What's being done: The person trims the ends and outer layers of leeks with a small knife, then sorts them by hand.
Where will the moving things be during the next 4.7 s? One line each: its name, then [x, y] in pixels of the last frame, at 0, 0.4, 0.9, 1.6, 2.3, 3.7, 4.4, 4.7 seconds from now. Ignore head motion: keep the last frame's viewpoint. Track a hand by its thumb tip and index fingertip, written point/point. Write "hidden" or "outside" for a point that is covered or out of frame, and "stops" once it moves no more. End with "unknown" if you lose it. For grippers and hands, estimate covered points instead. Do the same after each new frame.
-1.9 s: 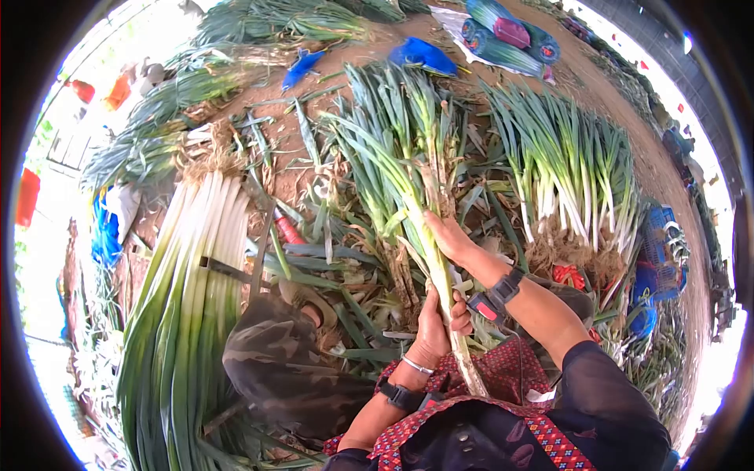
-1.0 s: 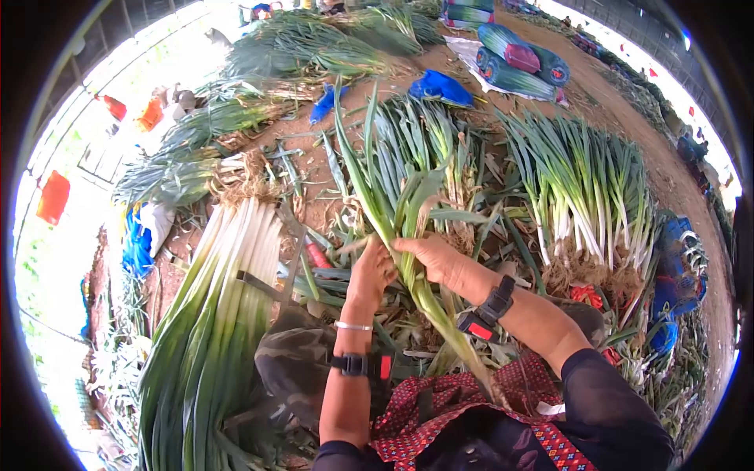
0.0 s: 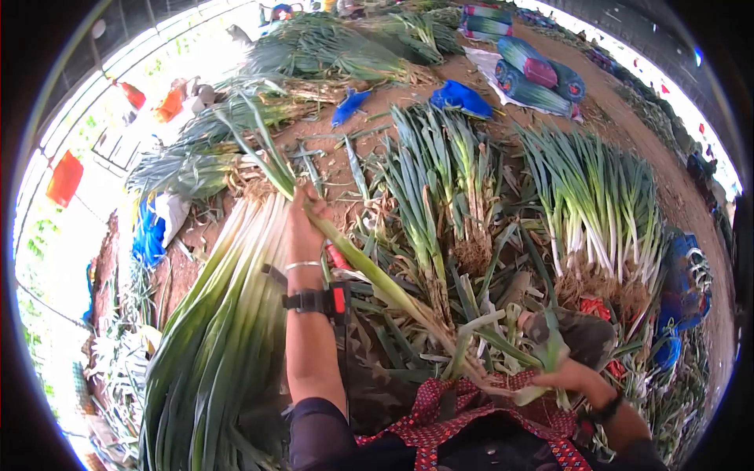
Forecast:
leek: [359, 261] [349, 230] [344, 242] [373, 219] [345, 234] [397, 257] [379, 263] [362, 256]
left hand: [297, 182]/[310, 180] [310, 183]/[340, 175] [326, 192]/[318, 181] [358, 194]/[350, 173] [278, 190]/[304, 176] [349, 185]/[356, 191] [315, 178]/[340, 166] [300, 176]/[328, 157]
right hand: [534, 381]/[530, 369] [375, 278]/[384, 253] [374, 291]/[375, 287] [391, 250]/[398, 239] [439, 252]/[430, 257] [538, 423]/[535, 416] [506, 341]/[510, 309] [404, 306]/[399, 319]

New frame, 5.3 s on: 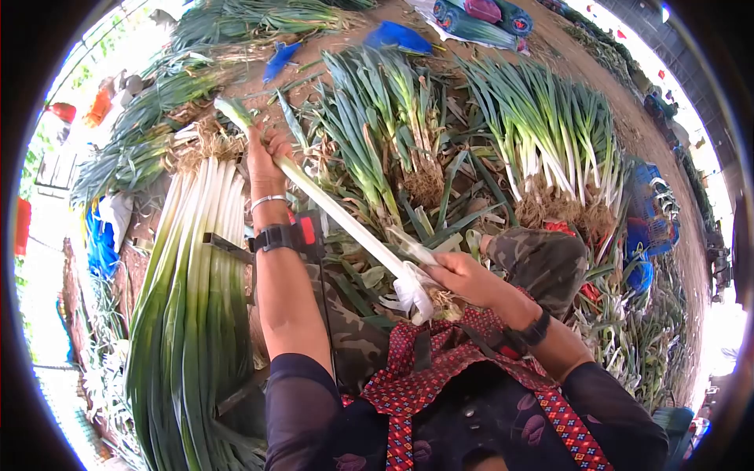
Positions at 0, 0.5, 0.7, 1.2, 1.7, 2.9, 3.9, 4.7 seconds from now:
leek: [324, 203] [334, 192] [332, 191] [348, 193] [397, 244] [565, 146] hidden hidden
leek: hidden hidden hidden hidden hidden hidden [384, 168] [381, 226]
left hand: [250, 126]/[264, 121] [244, 129]/[262, 122] [237, 132]/[254, 120] [293, 130]/[307, 138] [339, 176]/[345, 178] [425, 214]/[425, 215] [353, 216]/[357, 213] [362, 217]/[379, 216]
right hand: [427, 268]/[418, 274] [466, 288]/[458, 261] [419, 270]/[398, 274] [502, 284]/[509, 276] [486, 349]/[482, 326] [575, 184]/[577, 183] [396, 212]/[398, 219] [386, 228]/[383, 248]

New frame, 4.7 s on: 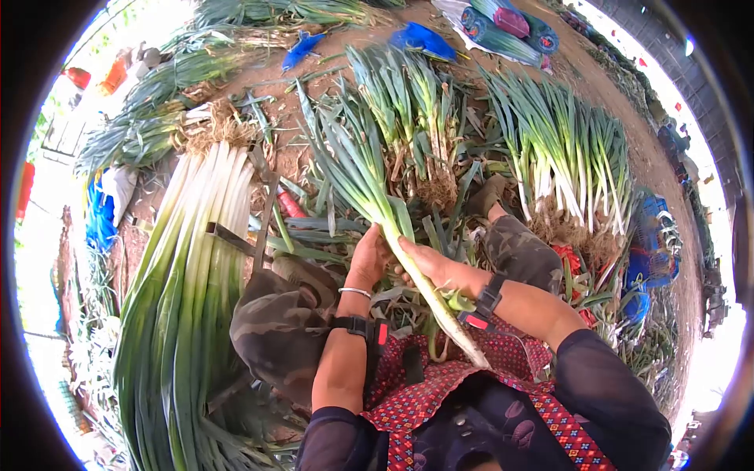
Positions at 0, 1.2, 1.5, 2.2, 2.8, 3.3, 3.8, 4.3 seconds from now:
leek: [395, 235] [381, 236] [372, 232] [347, 180] [346, 201] [365, 209] [374, 198] [381, 189]
left hand: [376, 224]/[393, 225] [349, 193]/[354, 198] [324, 151]/[324, 159] [310, 121]/[306, 109] [268, 129]/[286, 122] [296, 139]/[315, 136] [300, 130]/[322, 128] [315, 116]/[330, 111]
right hand: [400, 239]/[393, 258] [494, 266]/[478, 273] [568, 375]/[559, 373] [422, 268]/[433, 247] [542, 309]/[517, 318] [490, 302]/[461, 320] [520, 339]/[511, 342] [444, 259]/[448, 250]

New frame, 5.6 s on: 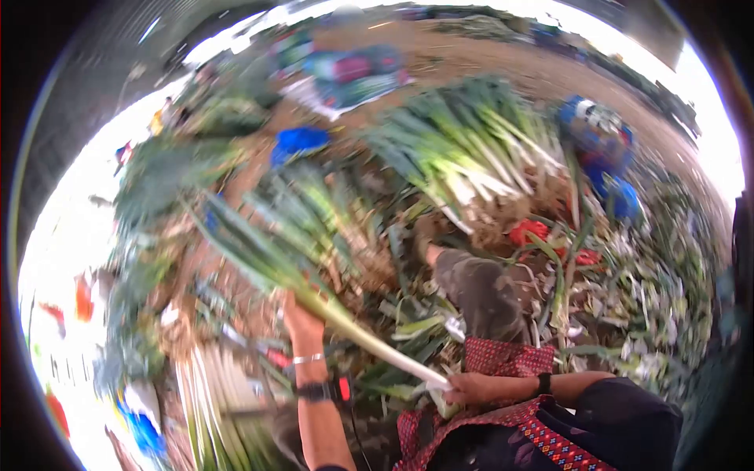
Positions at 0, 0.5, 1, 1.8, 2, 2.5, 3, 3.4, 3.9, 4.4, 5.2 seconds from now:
leek: [330, 312] [517, 95] hidden hidden hidden hidden hidden hidden hidden hidden hidden
leek: [306, 306] [306, 306] [306, 306] [307, 295] [327, 306] [371, 347] [360, 366] [370, 361] [352, 352] stops
left hand: [286, 286]/[297, 271] [482, 187]/[467, 167] [291, 295]/[292, 290] [276, 348]/[281, 343] [295, 347]/[301, 345] [351, 345]/[355, 341] [339, 354]/[342, 348] [332, 350]/[333, 343] [323, 343]/[324, 338] [331, 347]/[335, 344] [332, 346]/[333, 343]
right hand: [445, 398]/[447, 389] [545, 182]/[538, 190] [422, 219]/[425, 225] [339, 326]/[346, 330] [372, 329]/[371, 334] [366, 360]/[374, 349] [341, 357]/[356, 358] [364, 342]/[374, 317] [333, 350]/[342, 345] [339, 353]/[346, 339] [358, 363]/[364, 355]

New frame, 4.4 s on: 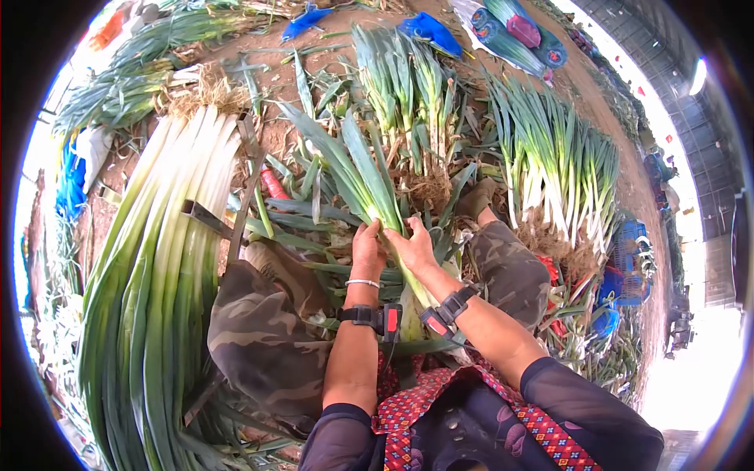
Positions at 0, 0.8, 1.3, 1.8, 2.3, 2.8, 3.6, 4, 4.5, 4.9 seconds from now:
leek: [395, 235] [384, 252] [381, 272] [415, 272] [492, 331] [400, 250] [529, 243] [449, 205] [457, 274] [573, 331]
left hand: [374, 218]/[378, 217] [376, 217]/[374, 215] [378, 219]/[374, 214] [388, 216]/[381, 200] [364, 182]/[368, 179] [320, 171]/[328, 175] [396, 193]/[414, 191] [375, 170]/[390, 168] [362, 199]/[385, 195] [359, 193]/[379, 186]
right hand: [388, 230]/[400, 223] [408, 257]/[415, 253] [400, 251]/[406, 241] [446, 274]/[447, 261] [461, 315]/[449, 317] [524, 389]/[516, 381] [409, 159]/[406, 172] [400, 160]/[410, 158] [505, 166]/[512, 169] [452, 312]/[425, 325]

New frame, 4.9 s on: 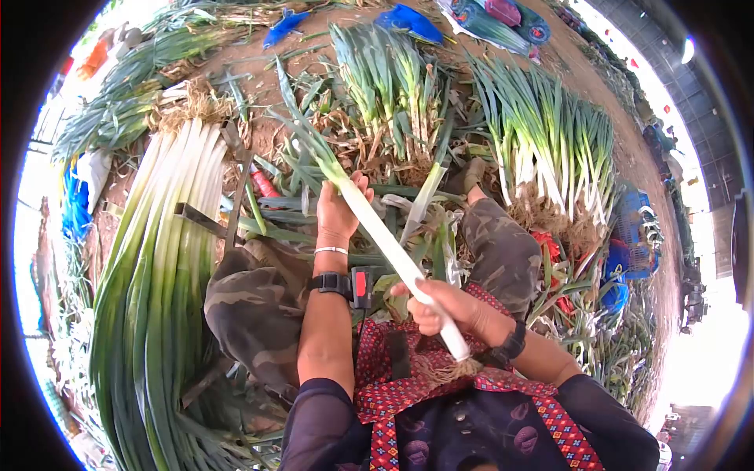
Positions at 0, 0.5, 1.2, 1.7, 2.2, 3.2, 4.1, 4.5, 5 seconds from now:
leek: [371, 224] [388, 236] [383, 243] [380, 244] [372, 234] [362, 229] [396, 219] [432, 244] [555, 160]
left hand: [330, 179]/[348, 171] [356, 191]/[360, 187] [360, 191]/[344, 181] [346, 189]/[331, 180] [314, 186]/[326, 170] [304, 187]/[320, 184] [352, 185]/[364, 178] [346, 205]/[382, 191] [578, 124]/[574, 128]
right hand: [418, 281]/[395, 297] [422, 289]/[424, 280] [412, 301]/[423, 291] [439, 295]/[441, 295] [471, 314]/[475, 304] [446, 307]/[455, 304] [481, 287]/[462, 278] [544, 334]/[526, 332] [548, 306]/[542, 301]

